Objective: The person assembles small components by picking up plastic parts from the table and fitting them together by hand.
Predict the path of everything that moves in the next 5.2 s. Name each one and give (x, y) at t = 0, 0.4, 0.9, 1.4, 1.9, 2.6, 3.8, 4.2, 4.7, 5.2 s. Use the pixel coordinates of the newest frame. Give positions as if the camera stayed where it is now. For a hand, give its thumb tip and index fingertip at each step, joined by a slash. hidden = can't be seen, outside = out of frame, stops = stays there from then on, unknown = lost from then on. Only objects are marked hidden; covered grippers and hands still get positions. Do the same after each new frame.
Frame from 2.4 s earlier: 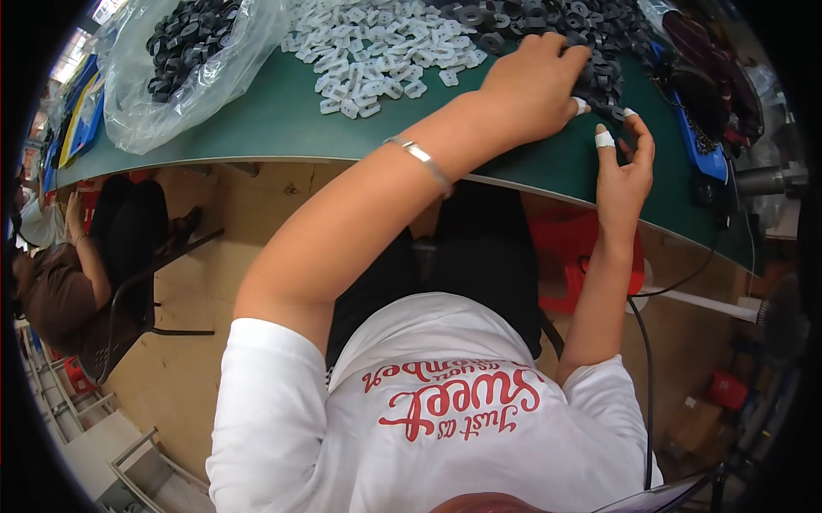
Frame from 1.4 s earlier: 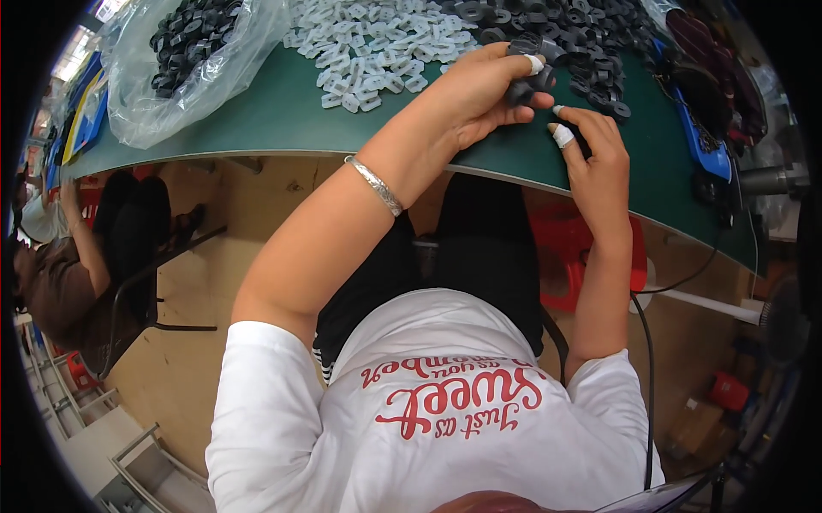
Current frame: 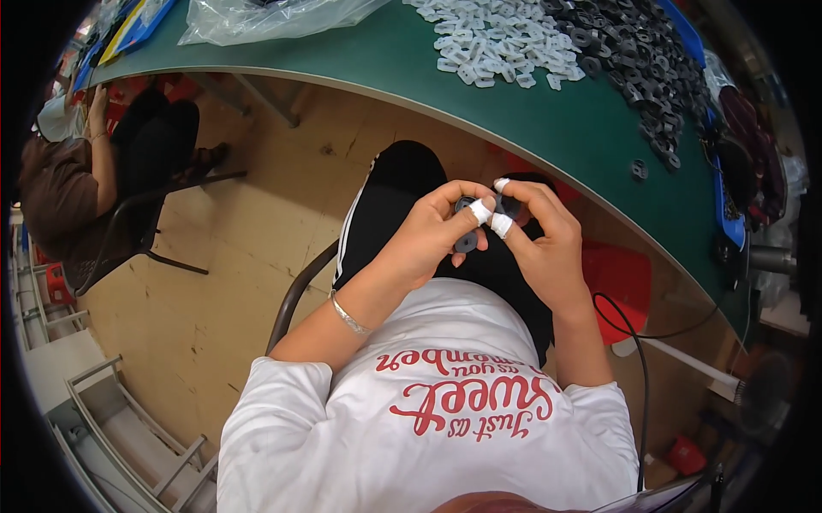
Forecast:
handful of dark gray plastic parts: (467, 227) (447, 226) (441, 209) (439, 208) (441, 214) (456, 233) (444, 246) (448, 252) (441, 255) (442, 265)
small white plastic insert: hidden hidden hidden hidden (537, 71) (472, 221) (458, 233) (459, 241) (455, 241) hidden
left hand: (488, 205)/(493, 199) (466, 200)/(472, 199) (462, 204)/(461, 188) (447, 200)/(450, 183) (444, 203)/(449, 191) (459, 224)/(465, 209) (454, 234)/(458, 226) (454, 234)/(464, 229) (446, 230)/(454, 232) (462, 236)/(465, 246)
right hand: (504, 217)/(509, 188) (489, 217)/(485, 190) (478, 191)/(478, 178) (530, 82)/(530, 63) (545, 99)/(543, 78) (484, 222)/(484, 211) (471, 237)/(466, 225) (468, 244)/(466, 233) (466, 242)/(461, 228) (474, 244)/(471, 224)

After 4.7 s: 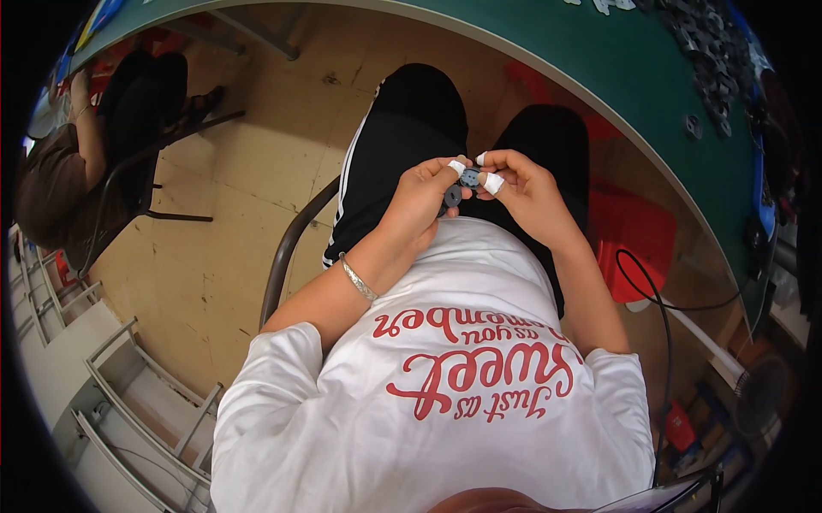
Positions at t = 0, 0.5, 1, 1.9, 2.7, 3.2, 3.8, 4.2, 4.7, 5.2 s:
handful of dark gray plastic parts: (455, 194) (455, 206) (457, 193) (475, 135) (477, 209) (474, 211) (466, 203) (464, 200) (463, 203) (462, 188)
small white plastic insert: hidden hidden hidden outside (500, 167) (506, 161) (489, 175) (485, 174) (480, 178) (478, 180)
left hand: (461, 164)/(470, 166) (480, 172)/(483, 184) (484, 195)/(488, 163) (492, 70)/(530, 75) (491, 183)/(504, 178) (496, 184)/(500, 181) (477, 172)/(491, 170) (471, 170)/(490, 172) (477, 179)/(487, 177) (476, 184)/(483, 179)
right hand: (485, 180)/(479, 162) (495, 183)/(491, 159) (500, 173)/(496, 157) (586, 7)/outside (510, 174)/(507, 163) (514, 170)/(518, 158) (507, 178)/(507, 171) (495, 177)/(493, 170) (493, 179)/(487, 165) (491, 188)/(486, 173)

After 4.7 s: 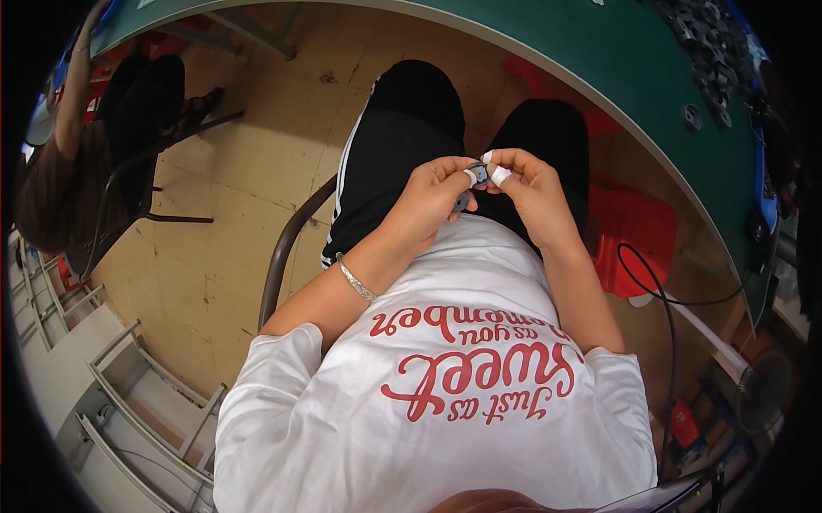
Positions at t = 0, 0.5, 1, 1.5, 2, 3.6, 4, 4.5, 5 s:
small white plastic insert: hidden hidden hidden hidden hidden hidden (515, 151) (484, 177) (493, 166)
left hand: (475, 174)/(486, 172) (475, 179)/(482, 174) (477, 170)/(487, 173) (475, 164)/(482, 173) (481, 200)/(491, 171) (479, 154)/(498, 160) (489, 159)/(502, 165) (479, 160)/(493, 166) (477, 160)/(492, 161)
right hand: (492, 173)/(485, 160) (490, 183)/(485, 168) (490, 187)/(486, 167) (496, 174)/(498, 143) (503, 175)/(495, 153) (682, 37)/(687, 7) (530, 155)/(526, 141) (499, 186)/(494, 165) (505, 173)/(500, 155)

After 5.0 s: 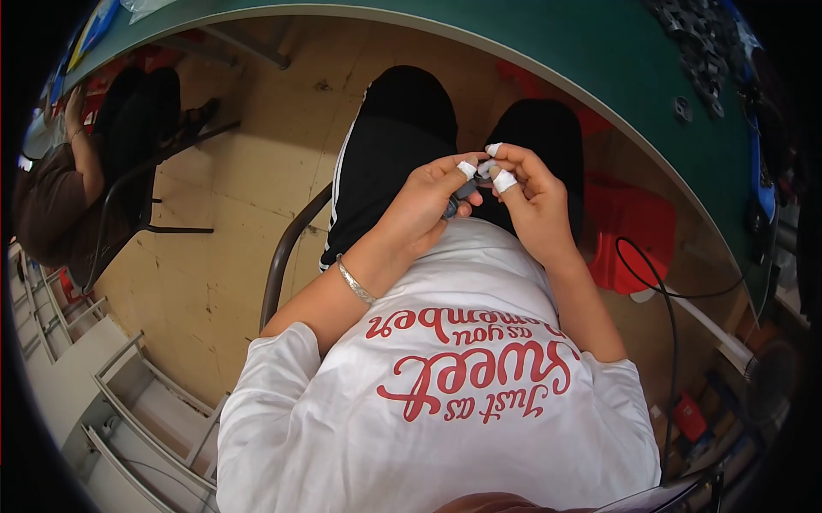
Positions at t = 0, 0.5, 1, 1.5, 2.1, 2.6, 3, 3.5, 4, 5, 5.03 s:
handful of dark gray plastic parts: (460, 195) (472, 187) (475, 187) (473, 178) (455, 181) (469, 186) (468, 186) (465, 186) (466, 191) stops
left hand: (471, 162)/(486, 163) (477, 168)/(491, 159) (479, 173)/(488, 159) (474, 173)/(483, 163) (469, 181)/(476, 162) (472, 173)/(477, 165) (490, 183)/(492, 183) (488, 195)/(494, 167) unknown
right hand: (499, 175)/(493, 157) (503, 184)/(497, 170) (504, 178)/(504, 167) (492, 178)/(491, 162) (487, 184)/(483, 167) (494, 184)/(490, 161) (492, 192)/(486, 160) (497, 173)/(490, 147) (563, 111)/(595, 40) outside outside

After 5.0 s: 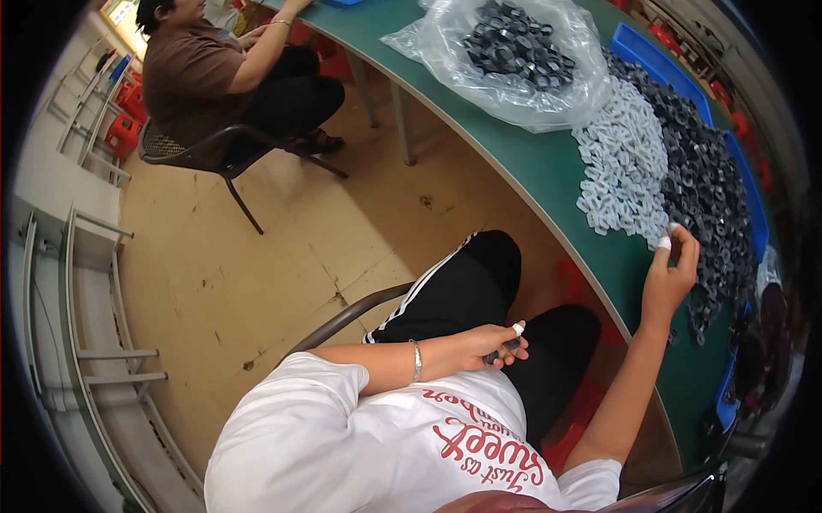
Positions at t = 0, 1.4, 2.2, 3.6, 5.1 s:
handful of dark gray plastic parts: (502, 349) (521, 322) (499, 340) (492, 349) (483, 348)
small white plastic insert: hidden (545, 319) (533, 324) (530, 330) (522, 333)
left hand: (522, 327)/(525, 345) (525, 329)/(534, 314) (525, 305)/(533, 326) (520, 328)/(530, 321) (520, 324)/(522, 332)
right hand: (670, 241)/(674, 229) (551, 325)/(552, 314) (542, 328)/(542, 321) (535, 336)/(544, 325) (526, 346)/(530, 329)

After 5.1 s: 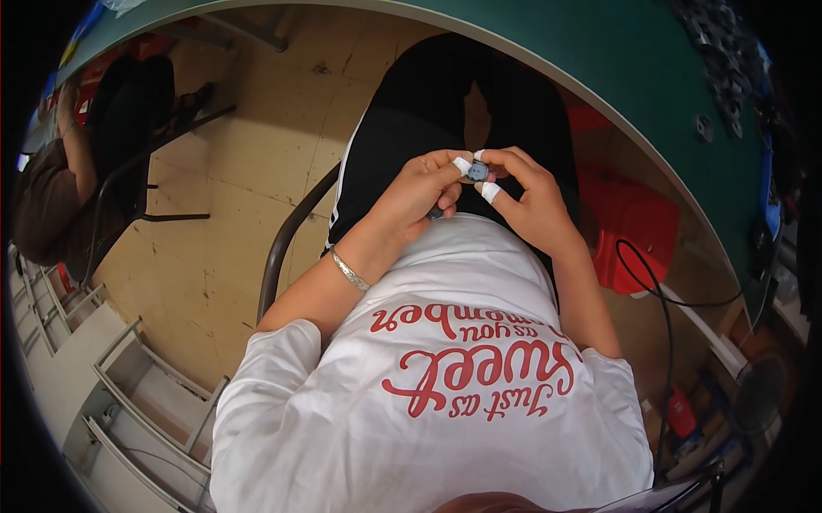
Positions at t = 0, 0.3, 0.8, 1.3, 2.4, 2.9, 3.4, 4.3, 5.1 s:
handful of dark gray plastic parts: (437, 213) (439, 217) hidden hidden (468, 177) (473, 147) (468, 158) stops
small white plastic insert: hidden hidden hidden hidden outside (493, 151) (483, 152) (480, 154) (473, 160)
left hand: (469, 159)/(479, 167) (477, 166)/(485, 173) (479, 183)/(481, 152) (490, 191)/(499, 155) (468, 165)/(485, 157) (456, 138)/(478, 142) (452, 138)/(474, 148) (458, 149)/(475, 143) (463, 163)/(471, 149)
right hand: (493, 185)/(485, 161) (489, 179)/(486, 159) (501, 167)/(499, 134) (505, 176)/(508, 139) outside (507, 161)/(507, 144) (496, 157)/(494, 145) (498, 158)/(495, 145) (485, 164)/(482, 155)

